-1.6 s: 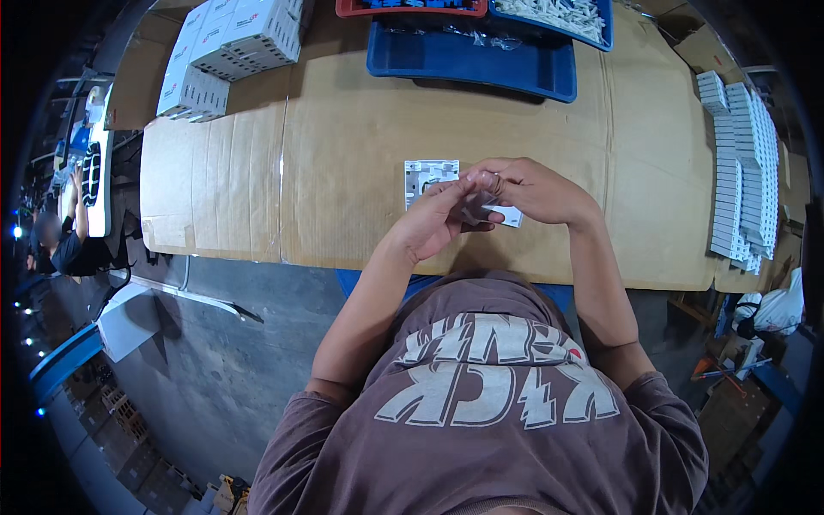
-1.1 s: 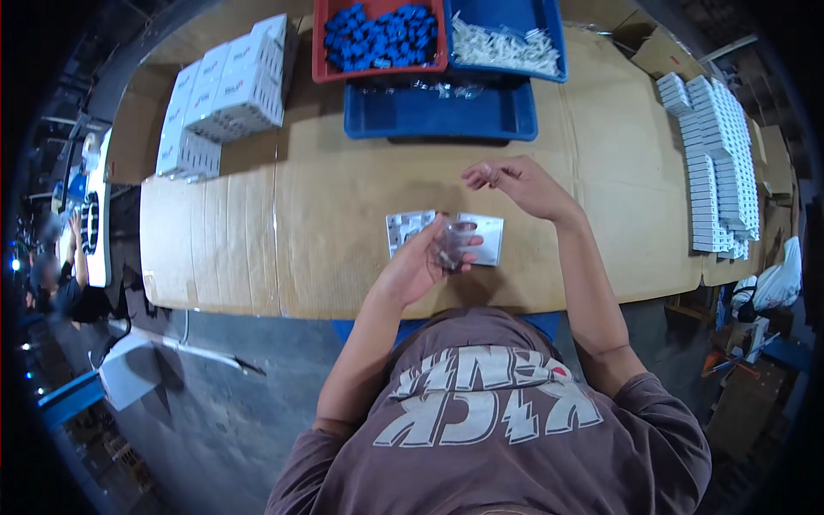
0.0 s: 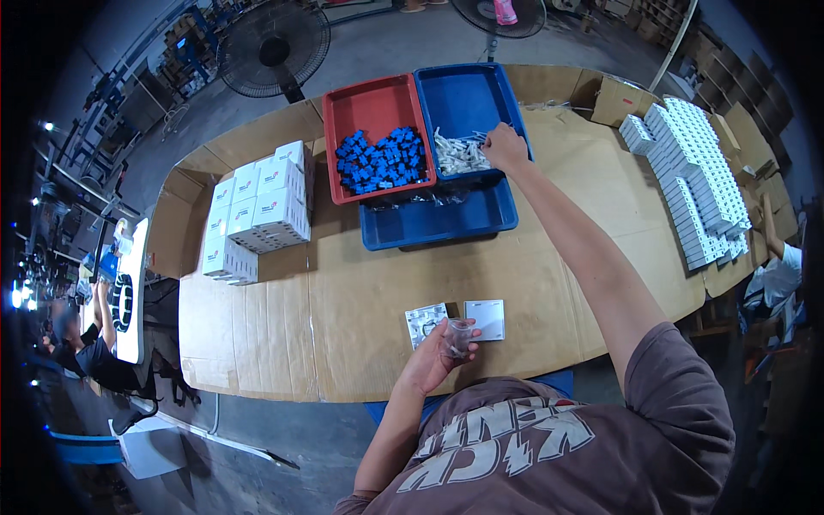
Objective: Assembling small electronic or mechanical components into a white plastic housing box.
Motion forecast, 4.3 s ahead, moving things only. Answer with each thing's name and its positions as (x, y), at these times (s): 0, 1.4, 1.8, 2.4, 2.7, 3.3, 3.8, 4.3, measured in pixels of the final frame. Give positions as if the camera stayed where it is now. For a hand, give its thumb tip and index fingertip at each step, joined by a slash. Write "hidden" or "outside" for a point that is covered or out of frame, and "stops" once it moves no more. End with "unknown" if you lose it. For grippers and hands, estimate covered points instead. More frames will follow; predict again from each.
small clear plastic bag: (457, 337) (438, 310) (420, 310) (432, 312) (449, 317) (451, 323) stops
small metal screw: hidden hidden (481, 302) (474, 302) (460, 289) (450, 307) hidden hidden
left hand: (440, 319)/(470, 323) (417, 295)/(447, 292) (398, 300)/(426, 292) (407, 298)/(436, 291) (430, 300)/(457, 298) (436, 302)/(461, 305) stops
right hand: (486, 149)/(488, 147) (481, 261)/(479, 259) (485, 303)/(484, 296) (475, 300)/(477, 299) (466, 288)/(466, 284) (458, 305)/(455, 302) (444, 317)/(449, 325) (443, 308)/(440, 314)

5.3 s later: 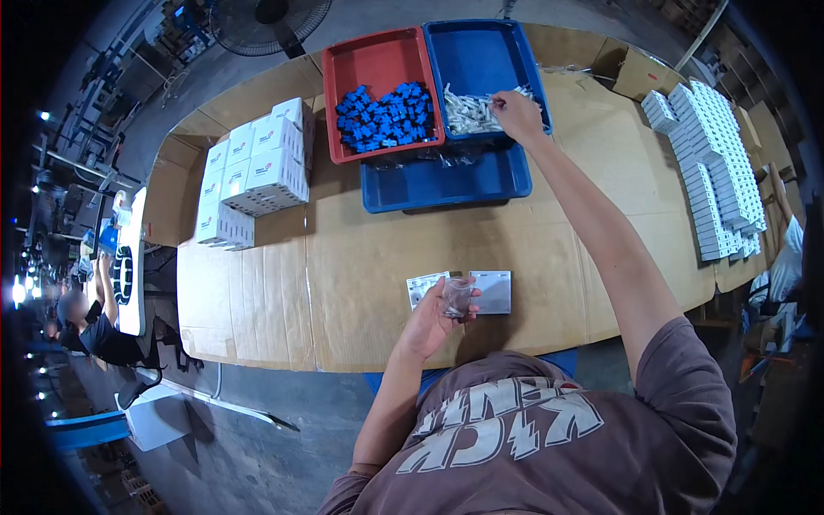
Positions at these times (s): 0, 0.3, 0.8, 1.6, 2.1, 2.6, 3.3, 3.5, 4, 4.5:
small clear plastic bag: (456, 296) (453, 296) (459, 291) (473, 296) (472, 294) (471, 296) (469, 298) (469, 298) (465, 305) (459, 300)
white plastic wall plug: hidden (508, 99) (527, 118) (473, 276) hidden hidden hidden hidden hidden hidden
thin white cable tie: hidden hidden hidden hidden hidden hidden hidden hidden (513, 109) (546, 102)
left hand: (437, 280)/(470, 281) (432, 276)/(468, 278) (441, 272)/(474, 275) (463, 278)/(482, 280) (458, 278)/(479, 277) (455, 280)/(477, 279) (457, 279)/(482, 281) (455, 282)/(479, 284) (453, 288)/(476, 289) (445, 283)/(474, 284)
right hand: (491, 106)/(494, 100) (496, 99)/(498, 95) (535, 125)/(532, 117) (489, 286)/(477, 281) (475, 276)/(467, 285) (466, 279)/(460, 290) (492, 205)/(486, 215) (516, 139)/(512, 137) (517, 115)/(514, 112) (549, 107)/(544, 102)

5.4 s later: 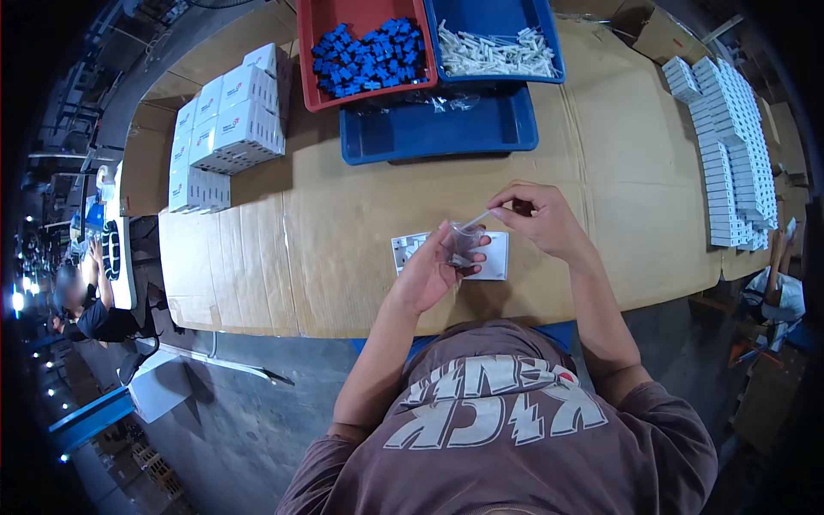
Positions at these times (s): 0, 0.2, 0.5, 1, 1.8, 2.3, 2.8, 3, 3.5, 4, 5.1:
left hand: (441, 221)/(478, 227) (447, 223)/(479, 227) (449, 228)/(476, 232) (448, 229)/(480, 234) (446, 228)/(448, 224) (445, 230)/(442, 227) (448, 235)/(448, 231) (447, 235)/(448, 228) (445, 233)/(445, 228) (440, 234)/(440, 230) (435, 237)/(453, 240)
right hand: (500, 213)/(496, 208) (478, 229)/(476, 222) (476, 241)/(467, 232) (476, 251)/(475, 249) (473, 225)/(468, 202) (475, 218)/(471, 216) (465, 229)/(463, 222) (460, 230)/(456, 225) (459, 229)/(457, 228) (466, 224)/(458, 221) (469, 240)/(463, 235)

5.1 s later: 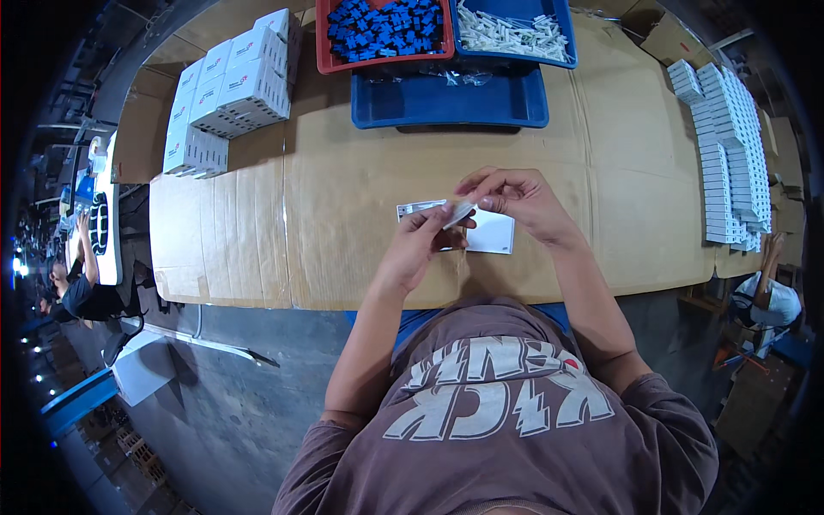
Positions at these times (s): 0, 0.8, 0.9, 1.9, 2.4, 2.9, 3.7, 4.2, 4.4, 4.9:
small clear plastic bag: (458, 214) (477, 214) (477, 215) (473, 247) (469, 277) (468, 280) (448, 279) (440, 277) (440, 279) (454, 277)
left hand: (442, 205)/(460, 210) (449, 213)/(453, 207) (451, 215)/(453, 208) (452, 255)/(446, 237) (447, 284)/(445, 268) (452, 299)/(439, 276) (421, 283)/(421, 279) (414, 277)/(412, 265) (416, 278)/(409, 261) (436, 291)/(435, 269)
right hand: (482, 205)/(475, 199) (481, 223)/(480, 199) (479, 226)/(479, 201) (477, 259)/(471, 228) (472, 293)/(465, 264) (476, 293)/(476, 265) (463, 291)/(462, 267) (458, 288)/(458, 265) (462, 286)/(459, 267) (470, 284)/(465, 260)

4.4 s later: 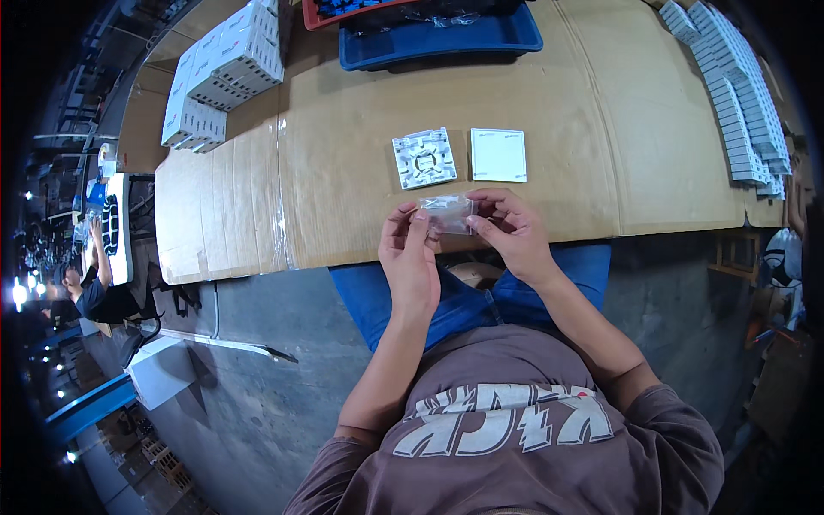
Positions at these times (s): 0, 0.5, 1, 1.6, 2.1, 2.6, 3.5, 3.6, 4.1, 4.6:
small clear plastic bag: (447, 215) (464, 213) (454, 209) (431, 157) (423, 155) (418, 152) (422, 151) stops
left hand: (419, 215)/(411, 199) (444, 231)/(441, 206) (446, 223)/(449, 201) (415, 164)/(418, 150) (404, 161)/(406, 152) (411, 179)/(406, 163) (419, 190)/(414, 166) (420, 190)/(414, 165) (423, 189)/(415, 167) (426, 193)/(417, 174)
right hand: (474, 221)/(468, 199) (482, 218)/(474, 191) (480, 207)/(466, 184) (454, 152)/(444, 141) (441, 150)/(438, 142) (439, 148)/(442, 141) (447, 152)/(446, 149) (446, 154)/(445, 150) (448, 156)/(443, 154) (454, 155)/(445, 153)

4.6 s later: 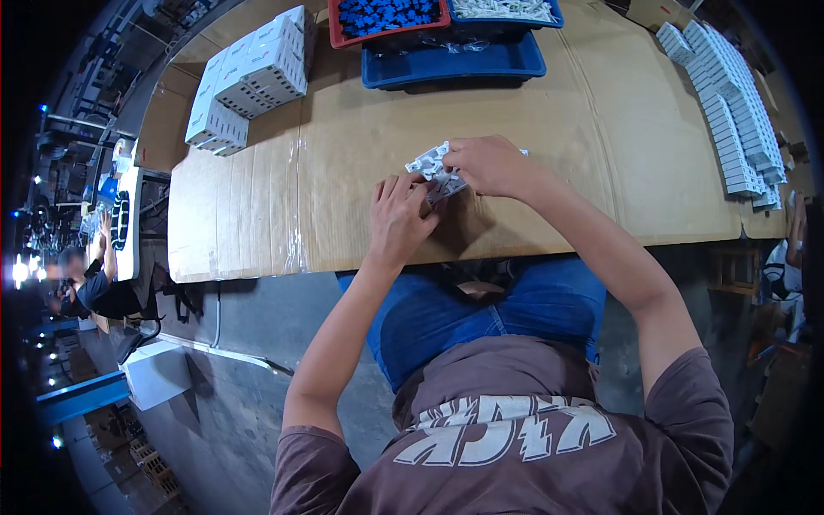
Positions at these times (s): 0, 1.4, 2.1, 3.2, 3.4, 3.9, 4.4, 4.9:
blue connector module: hidden hidden (413, 2) outside outside (486, 10) (465, 73) (454, 137)
left hand: (435, 206)/(427, 187) (432, 203)/(418, 167) (443, 209)/(403, 158) (446, 208)/(408, 159) (444, 206)/(408, 159) stops
right hand: (462, 171)/(454, 169) (463, 157)/(458, 152) (407, 5)/(407, 2) outside outside (515, 5)/(502, 7) (467, 90)/(466, 53) (457, 152)/(455, 123)

